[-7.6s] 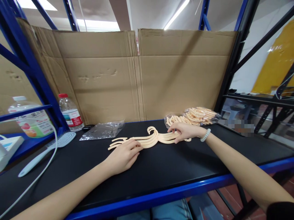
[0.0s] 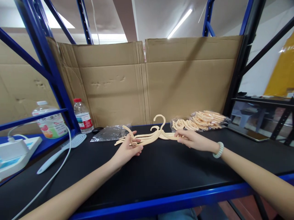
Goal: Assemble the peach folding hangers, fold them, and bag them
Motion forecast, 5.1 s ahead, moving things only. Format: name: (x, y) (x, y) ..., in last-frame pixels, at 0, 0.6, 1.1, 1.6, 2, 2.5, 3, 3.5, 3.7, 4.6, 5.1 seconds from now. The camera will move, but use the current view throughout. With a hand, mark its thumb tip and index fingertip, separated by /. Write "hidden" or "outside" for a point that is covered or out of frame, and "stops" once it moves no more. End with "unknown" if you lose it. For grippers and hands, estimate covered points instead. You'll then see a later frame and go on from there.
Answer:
peach folding hanger: (160, 131) (157, 133) (153, 131) (154, 131) (160, 152) (156, 158) (154, 154) stops
left hand: (144, 144)/(137, 133) (142, 148)/(142, 148) (142, 146)/(140, 145) (142, 143)/(142, 143) (145, 143)/(141, 139) (151, 145)/(150, 139) (152, 148)/(152, 142) (150, 152)/(149, 142) (147, 155)/(151, 150) (146, 154)/(149, 153) (145, 155)/(146, 157)
right hand: (178, 140)/(177, 140) (179, 141)/(176, 139) (181, 133)/(175, 131) (178, 131)/(174, 127) (175, 135)/(174, 129) (158, 152)/(160, 149) (158, 148)/(158, 147) (162, 150)/(156, 148) (162, 154)/(155, 148) (165, 154)/(158, 151) (169, 156)/(162, 155)

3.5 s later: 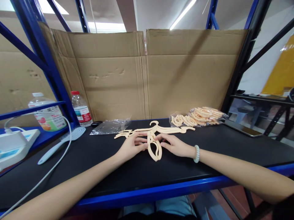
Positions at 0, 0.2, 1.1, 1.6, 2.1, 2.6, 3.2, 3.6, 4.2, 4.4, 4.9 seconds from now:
peach folding hanger: (156, 127) (156, 127) (156, 127) (156, 127) (156, 127) (156, 127) (156, 126) (161, 115) (153, 124) stops
left hand: (149, 145)/(148, 136) (146, 148)/(150, 143) (145, 146)/(147, 146) (144, 148)/(145, 150) (144, 148)/(145, 150) (144, 148)/(145, 150) (143, 144)/(144, 145) (143, 140)/(141, 137) (142, 138)/(143, 130) (142, 137)/(143, 132) (142, 137)/(144, 133)
right hand: (160, 144)/(155, 142) (161, 147)/(154, 141) (164, 147)/(157, 144) (167, 149)/(161, 148) (170, 145)/(164, 145) (179, 131)/(176, 130) (176, 130)/(176, 130) (180, 123)/(179, 122) (177, 129)/(174, 128) (179, 126)/(176, 126) (182, 124)/(175, 124)

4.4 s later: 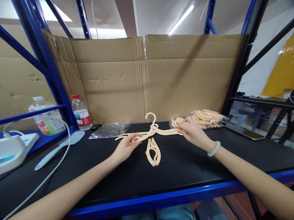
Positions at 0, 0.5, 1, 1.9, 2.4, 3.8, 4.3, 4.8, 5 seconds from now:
peach folding hanger: (153, 128) (152, 128) (156, 128) (156, 150) (156, 149) (169, 146) (164, 146) stops
left hand: (141, 141)/(143, 136) (142, 141)/(143, 137) (142, 139)/(140, 135) (150, 144)/(151, 140) (150, 145)/(151, 138) (154, 169)/(160, 158) (151, 163)/(157, 159) (151, 162)/(158, 157) (151, 158)/(156, 154)
right hand: (179, 130)/(176, 129) (182, 128)/(175, 127) (177, 129)/(173, 125) (167, 144)/(166, 144) (166, 153)/(156, 142) (168, 144)/(170, 147) (171, 162)/(164, 153) (172, 159)/(167, 157) (171, 157)/(167, 155)

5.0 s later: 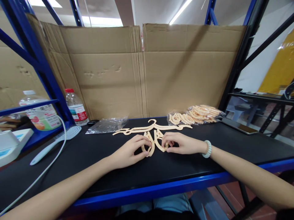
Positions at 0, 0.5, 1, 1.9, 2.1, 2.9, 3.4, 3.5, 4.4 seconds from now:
peach folding hanger: (154, 125) (154, 125) (154, 125) (154, 125) (154, 124) (156, 113) (149, 125) (151, 125) (148, 123)
left hand: (148, 152)/(153, 148) (131, 136)/(133, 133) (129, 137)/(129, 133) (133, 141)/(132, 142) (133, 141)/(132, 143) (135, 133)/(132, 127) (138, 137)/(141, 136) (139, 137)/(141, 137) (138, 135)/(140, 133)
right hand: (168, 150)/(164, 148) (180, 128)/(178, 128) (179, 128)/(174, 124) (174, 129)/(174, 130) (175, 127)/(175, 127) (178, 120)/(176, 120) (175, 128)/(171, 127) (177, 127)/(173, 127) (172, 128)/(169, 121)

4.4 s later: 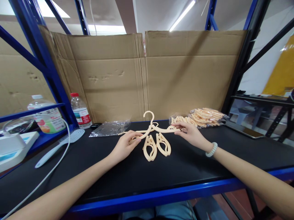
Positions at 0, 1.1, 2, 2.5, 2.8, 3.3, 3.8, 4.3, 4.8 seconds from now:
peach folding hanger: (151, 127) (154, 147) (155, 147) (154, 148) (155, 152) (157, 153) (157, 154) (178, 138) (176, 142)
left hand: (140, 138)/(143, 137) (148, 141)/(147, 135) (149, 142)/(150, 135) (149, 142)/(150, 135) (151, 144)/(150, 138) (152, 146)/(151, 140) (152, 147)/(150, 140) (148, 144)/(149, 140) (148, 144)/(149, 140)
right hand: (175, 132)/(172, 125) (166, 149)/(155, 145) (165, 154)/(154, 143) (167, 151)/(156, 142) (167, 155)/(154, 145) (168, 154)/(155, 146) (168, 156)/(155, 148) (176, 130)/(174, 136) (174, 139)/(173, 141)

